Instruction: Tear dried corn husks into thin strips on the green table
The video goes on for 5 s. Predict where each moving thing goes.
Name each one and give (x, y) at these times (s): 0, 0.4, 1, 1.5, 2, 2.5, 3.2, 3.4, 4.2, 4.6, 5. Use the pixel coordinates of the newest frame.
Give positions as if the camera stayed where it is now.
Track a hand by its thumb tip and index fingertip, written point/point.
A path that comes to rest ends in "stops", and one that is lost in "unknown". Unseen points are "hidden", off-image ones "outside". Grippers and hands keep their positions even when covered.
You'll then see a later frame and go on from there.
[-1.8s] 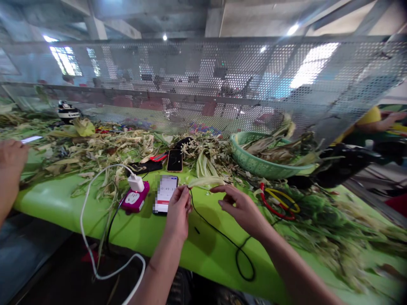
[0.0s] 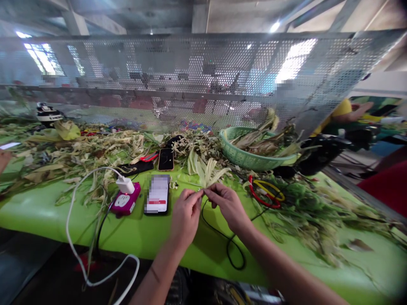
pale corn husk strip bundle: (211, 175) (201, 175) (194, 220) (189, 219) (193, 223) (186, 219) (188, 221) (191, 223) (195, 221) stops
left hand: (200, 199)/(205, 191) (196, 197)/(200, 195) (199, 197)/(196, 199) (199, 200)/(193, 199) (205, 205)/(201, 203) (200, 199)/(196, 198) stops
right hand: (205, 189)/(207, 196) (204, 193)/(205, 197) (199, 200)/(202, 203) (206, 204)/(202, 202) (204, 200)/(203, 197) (204, 200)/(202, 199) (203, 205)/(198, 201) (204, 204)/(201, 204) (204, 203)/(202, 204) (204, 202)/(198, 198) (202, 202)/(198, 200)

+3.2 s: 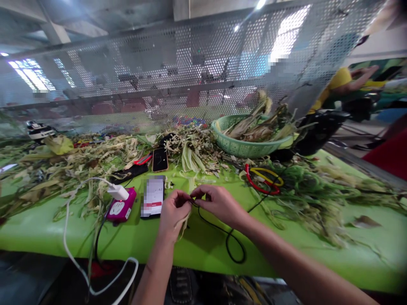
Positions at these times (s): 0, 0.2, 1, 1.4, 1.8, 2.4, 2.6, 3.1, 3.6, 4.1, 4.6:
pale corn husk strip bundle: (184, 220) (186, 221) (191, 219) (190, 216) (190, 217) (190, 217) (189, 216) (190, 216) (188, 213) stops

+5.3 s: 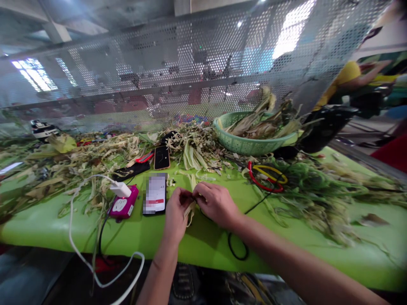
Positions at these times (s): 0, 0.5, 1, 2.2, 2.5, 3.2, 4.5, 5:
pale corn husk strip bundle: (189, 212) (189, 211) (189, 209) (180, 213) (178, 216) (197, 223) (196, 221) (196, 220)
left hand: (194, 198)/(191, 196) (195, 198)/(191, 195) (193, 196)/(190, 195) (186, 189)/(182, 190) (187, 189)/(182, 192) (199, 198)/(195, 196) (195, 195)/(192, 193) (193, 196)/(194, 195)
right hand: (201, 197)/(195, 197) (203, 193)/(195, 192) (199, 193)/(195, 193) (197, 186)/(199, 189) (195, 189)/(199, 192) (199, 188)/(201, 190) (198, 194)/(197, 196) (199, 193)/(198, 195)

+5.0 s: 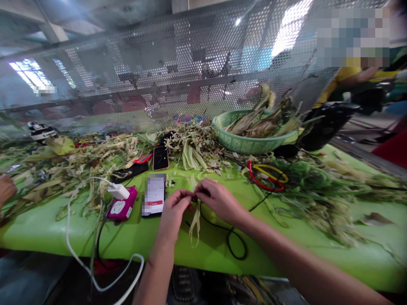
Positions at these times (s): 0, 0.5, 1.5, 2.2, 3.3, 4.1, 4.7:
pale corn husk strip bundle: (195, 222) (191, 220) (199, 220) (191, 208) (193, 216) (198, 169) (203, 155)
left hand: (192, 197)/(193, 196) (193, 198)/(191, 192) (197, 198)/(192, 199) (193, 194)/(190, 203) (197, 197)/(188, 198) (205, 195)/(198, 193) (208, 170)/(206, 173)
right hand: (199, 194)/(198, 195) (197, 195)/(196, 197) (199, 191)/(200, 193) (204, 182)/(205, 185) (195, 192)/(202, 197) (201, 187)/(206, 188) (211, 173)/(209, 172)

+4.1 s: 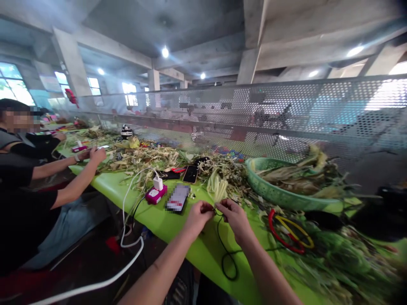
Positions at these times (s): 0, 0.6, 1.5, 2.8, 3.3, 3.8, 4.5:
pale corn husk strip bundle: (217, 191) (225, 182) (232, 181) (220, 173) (218, 171) (216, 171) (214, 174)
thin black cord: (227, 252) (228, 252) (227, 250) (223, 228) (221, 226) (222, 227) (225, 223)
red and yellow handled scissors: (286, 229) (286, 229) (286, 229) (277, 225) (278, 228) (272, 208) (249, 206)
left hand: (216, 213)/(212, 209) (225, 194)/(223, 197) (231, 192)/(229, 196) (220, 181)/(220, 186) (218, 179)/(218, 182) stops
right hand: (215, 204)/(219, 208) (226, 196)/(225, 196) (233, 195)/(236, 195) (284, 225)/(282, 221) (284, 232)/(276, 215) (268, 206)/(271, 195) (248, 205)/(241, 199)

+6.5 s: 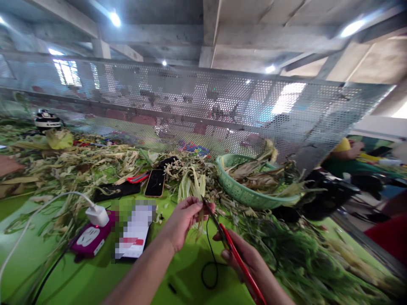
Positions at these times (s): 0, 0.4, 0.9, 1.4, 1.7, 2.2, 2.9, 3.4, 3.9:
pale corn husk strip bundle: (198, 188) (194, 187) (193, 186) (203, 187) (216, 192) (188, 178) (196, 191) (206, 197) (198, 189)
thin black cord: (214, 263) (218, 229) stops
red and yellow handled scissors: (229, 239) (234, 237) (255, 222) (247, 233) (248, 238) stops
left hand: (203, 202)/(203, 204) (200, 199)/(199, 201) (197, 199)/(194, 199) (206, 207)/(203, 205) (210, 216)/(208, 212) (195, 197)/(197, 202) (199, 199)/(199, 199) (207, 205)/(207, 206) (201, 200)/(202, 199)
right hand: (220, 249)/(214, 240) (226, 239)/(220, 232) (246, 225)/(244, 205) (249, 224)/(246, 218) (223, 216)/(221, 205) (200, 204)/(189, 199) (245, 266)/(220, 239) (221, 189)/(221, 194) (209, 210)/(209, 212)

